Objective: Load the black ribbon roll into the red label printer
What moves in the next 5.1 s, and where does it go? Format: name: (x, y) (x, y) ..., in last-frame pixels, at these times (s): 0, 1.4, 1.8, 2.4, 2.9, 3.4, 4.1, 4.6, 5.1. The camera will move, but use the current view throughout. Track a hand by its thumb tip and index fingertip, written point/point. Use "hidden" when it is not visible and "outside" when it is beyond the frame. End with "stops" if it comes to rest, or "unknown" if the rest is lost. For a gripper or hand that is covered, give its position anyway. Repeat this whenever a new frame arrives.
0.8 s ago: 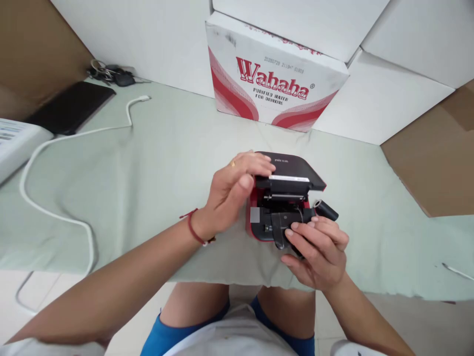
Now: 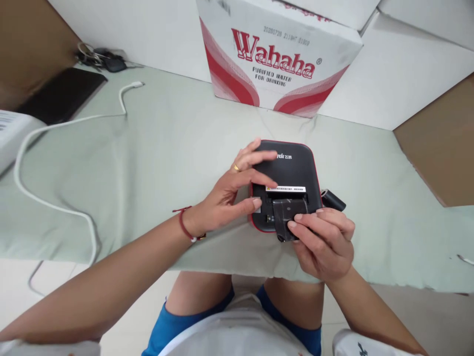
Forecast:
red and black label printer: (286, 186) (285, 181) (285, 181) (285, 181) (285, 181) (283, 182) (282, 185) (276, 186) (276, 186)
black ribbon roll, thin: (289, 214) (393, 191) (349, 224) (314, 233) stops
black ribbon roll with white core: (333, 201) (333, 201) (333, 201) (302, 197) (287, 193) (279, 190) (294, 214) (290, 214) (290, 215)
left hand: (266, 209)/(276, 191) (259, 204)/(260, 141) (260, 204)/(261, 142) unknown
right hand: (300, 234)/(288, 230) (415, 196)/(374, 189) (338, 205)/(337, 197) (306, 192)/(293, 174) (280, 175)/(264, 168) (330, 134)/(319, 113) (309, 196)/(293, 183) (291, 248)/(277, 231) (294, 241)/(282, 232)

